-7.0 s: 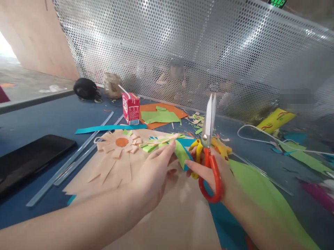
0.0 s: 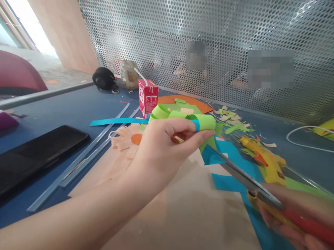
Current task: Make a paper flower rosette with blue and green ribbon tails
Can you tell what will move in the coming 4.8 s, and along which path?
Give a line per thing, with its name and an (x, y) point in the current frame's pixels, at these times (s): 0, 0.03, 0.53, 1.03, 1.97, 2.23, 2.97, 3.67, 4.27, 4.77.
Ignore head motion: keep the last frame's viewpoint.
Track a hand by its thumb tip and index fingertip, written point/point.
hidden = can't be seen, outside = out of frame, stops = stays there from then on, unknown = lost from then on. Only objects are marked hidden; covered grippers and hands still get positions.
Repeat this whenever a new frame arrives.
green and beige paper rosette with ribbon tails: (178, 118) (178, 118) (173, 117) (166, 114) (220, 98) (225, 104) (181, 70) (172, 69) (158, 58) (177, 72)
scissors with red and yellow handles: hidden hidden (288, 145) (247, 133) (325, 96) outside (237, 131) (239, 133) (251, 129) (269, 125)
left hand: (208, 132)/(200, 148) (208, 131)/(199, 148) (203, 123)/(186, 143) (193, 116)/(177, 137) (239, 182)/(228, 177) (202, 109)/(206, 117) (186, 83)/(178, 83) (182, 81)/(174, 82) (158, 75)/(158, 71) (159, 78)/(167, 71)

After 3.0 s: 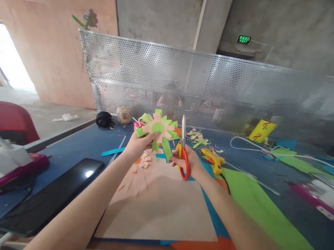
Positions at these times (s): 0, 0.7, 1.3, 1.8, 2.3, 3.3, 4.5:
green and beige paper rosette with ribbon tails: (158, 128) (155, 128) (149, 123) (157, 127) (161, 170) (159, 170) (167, 173)
scissors with red and yellow handles: (184, 147) (184, 148) (187, 146) (196, 143) (191, 141) (188, 156) (194, 153)
left hand: (160, 133)/(158, 131) (159, 133)/(156, 130) (150, 130)/(149, 127) (151, 131)/(153, 128) (162, 139)/(166, 133) (171, 151)/(175, 149) (179, 158)/(184, 149)
right hand: (167, 158)/(177, 152) (168, 157)/(179, 153) (172, 152)/(181, 151) (178, 147)/(186, 146) (177, 151)/(185, 145) (178, 162)/(184, 161) (181, 166)/(186, 163)

